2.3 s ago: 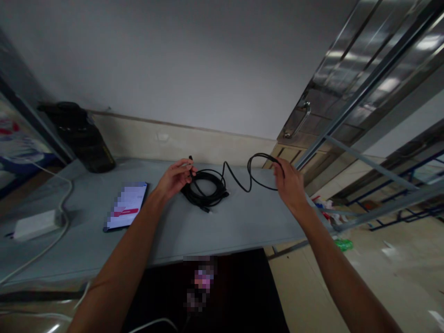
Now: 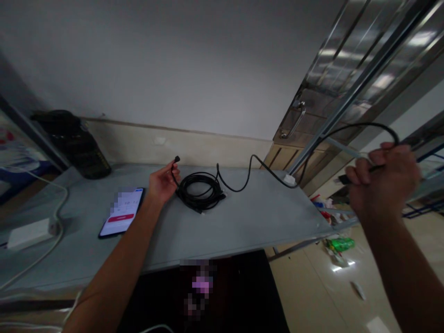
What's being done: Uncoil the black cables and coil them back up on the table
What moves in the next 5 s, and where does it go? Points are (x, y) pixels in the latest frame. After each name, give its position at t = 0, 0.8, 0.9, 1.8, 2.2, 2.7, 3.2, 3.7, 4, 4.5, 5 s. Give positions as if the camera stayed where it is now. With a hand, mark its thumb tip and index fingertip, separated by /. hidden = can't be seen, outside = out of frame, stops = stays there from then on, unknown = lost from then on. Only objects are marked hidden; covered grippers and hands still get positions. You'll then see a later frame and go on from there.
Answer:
bundle of coiled black cables: (201, 191) (201, 191) (201, 191) (205, 187) (208, 186) (205, 188) (205, 190) (204, 191) stops
black cable: (272, 173) (196, 178) (198, 176) (201, 181) (202, 184) (201, 186) hidden hidden hidden hidden hidden
left hand: (173, 165)/(173, 161) (188, 168)/(184, 165) (188, 167)/(184, 165) (192, 166)/(188, 162) (199, 177)/(194, 167) (191, 183)/(194, 175) (194, 184)/(196, 174) (196, 181)/(193, 173) (194, 184)/(196, 174) stops
right hand: (379, 134)/(371, 145) (199, 188)/(195, 188) (199, 190)/(196, 190) (197, 197)/(201, 194) (197, 201)/(204, 199) (209, 180)/(210, 177) (211, 184)/(210, 176) (213, 184)/(208, 176) (213, 184)/(208, 176) (211, 183)/(209, 176) (194, 225)/(201, 205)

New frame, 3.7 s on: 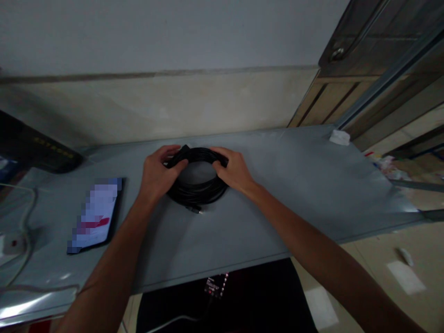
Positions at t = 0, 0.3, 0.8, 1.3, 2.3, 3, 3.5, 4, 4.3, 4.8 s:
bundle of coiled black cables: (197, 177) (198, 177) (197, 179) (194, 181) (197, 171) (195, 170) (195, 170) (199, 168) (208, 161) (259, 155)
left hand: (187, 161)/(183, 148) (186, 165)/(186, 150) (184, 166)/(183, 150) (183, 165)/(183, 152) (179, 150)/(174, 148) (142, 139)/(153, 143) (143, 139)/(154, 143) (142, 139)/(153, 145) (148, 142)/(156, 146) (157, 145)/(163, 148)
right hand: (215, 162)/(205, 150) (214, 162)/(205, 150) (210, 162)/(204, 151) (188, 231)/(199, 195) (212, 157)/(218, 162) (231, 138)/(235, 158) (206, 161)/(219, 167) (189, 200)/(194, 181) (200, 189)/(204, 174) (249, 175)/(257, 165)

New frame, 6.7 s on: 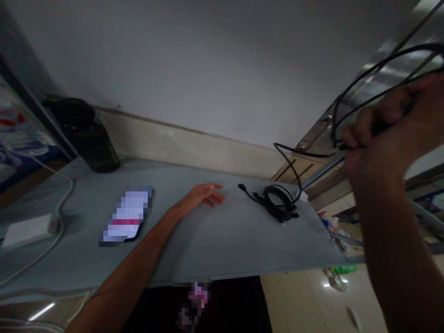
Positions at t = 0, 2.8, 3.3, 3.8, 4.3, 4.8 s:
black cable: hidden (236, 152) (208, 187) (206, 179) (207, 181) (215, 190)
left hand: (216, 186)/(223, 190) (182, 167)/(182, 164) (185, 168)/(195, 170) (197, 172)/(194, 174) (198, 173)/(192, 173) (204, 184)/(204, 177)

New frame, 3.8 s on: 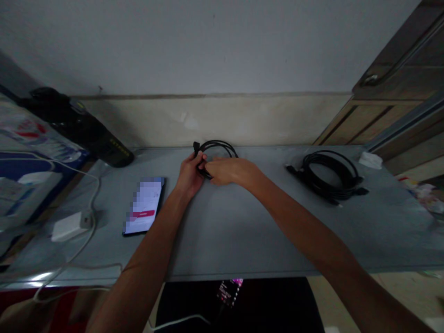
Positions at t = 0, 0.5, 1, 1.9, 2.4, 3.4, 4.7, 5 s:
black cable: (216, 157) (218, 160) (229, 170) (237, 188) stops
black cable: hidden hidden hidden hidden hidden hidden (360, 164) (415, 144)
left hand: (206, 151)/(203, 154) (206, 152)/(201, 153) (217, 164)/(216, 155) (222, 167)/(221, 171) (209, 154)/(211, 162) (205, 156)/(201, 170) unknown
right hand: (213, 178)/(208, 177) (214, 187)/(209, 178) (227, 187)/(235, 185) (242, 168)/(239, 169) (240, 169)/(236, 170) (249, 158)/(247, 161) (356, 165)/(337, 172) (438, 142)/(384, 158)

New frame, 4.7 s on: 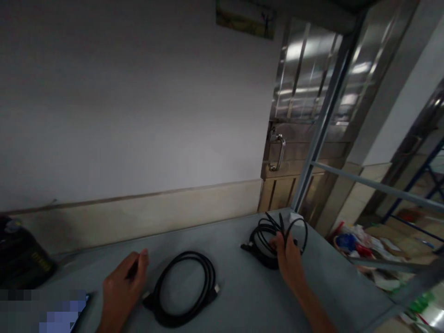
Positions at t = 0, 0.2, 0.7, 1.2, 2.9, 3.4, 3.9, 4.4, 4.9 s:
black cable: (283, 231) (292, 217) (287, 176) (194, 210) (188, 230) (188, 230) (185, 237) (178, 237) (180, 238)
right hand: (279, 233)/(274, 240) (296, 217)/(287, 227) (301, 174)/(289, 191) (201, 214)/(200, 229) (253, 214)/(252, 217) (248, 214)/(246, 218) (237, 217)/(236, 217) (191, 248)/(188, 245) (174, 272)/(169, 264)

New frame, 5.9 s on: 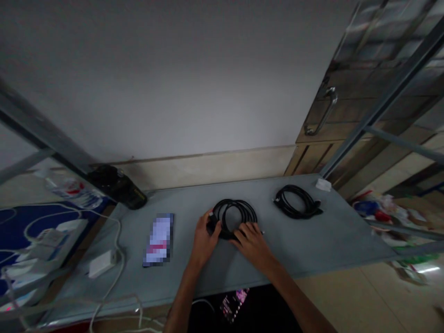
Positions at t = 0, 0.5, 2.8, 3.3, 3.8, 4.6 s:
black cable: hidden hidden (304, 202) (406, 175) (390, 231) (262, 256)
right hand: (231, 243)/(234, 236) (232, 241)/(226, 233) (311, 209)/(310, 215) outside unknown

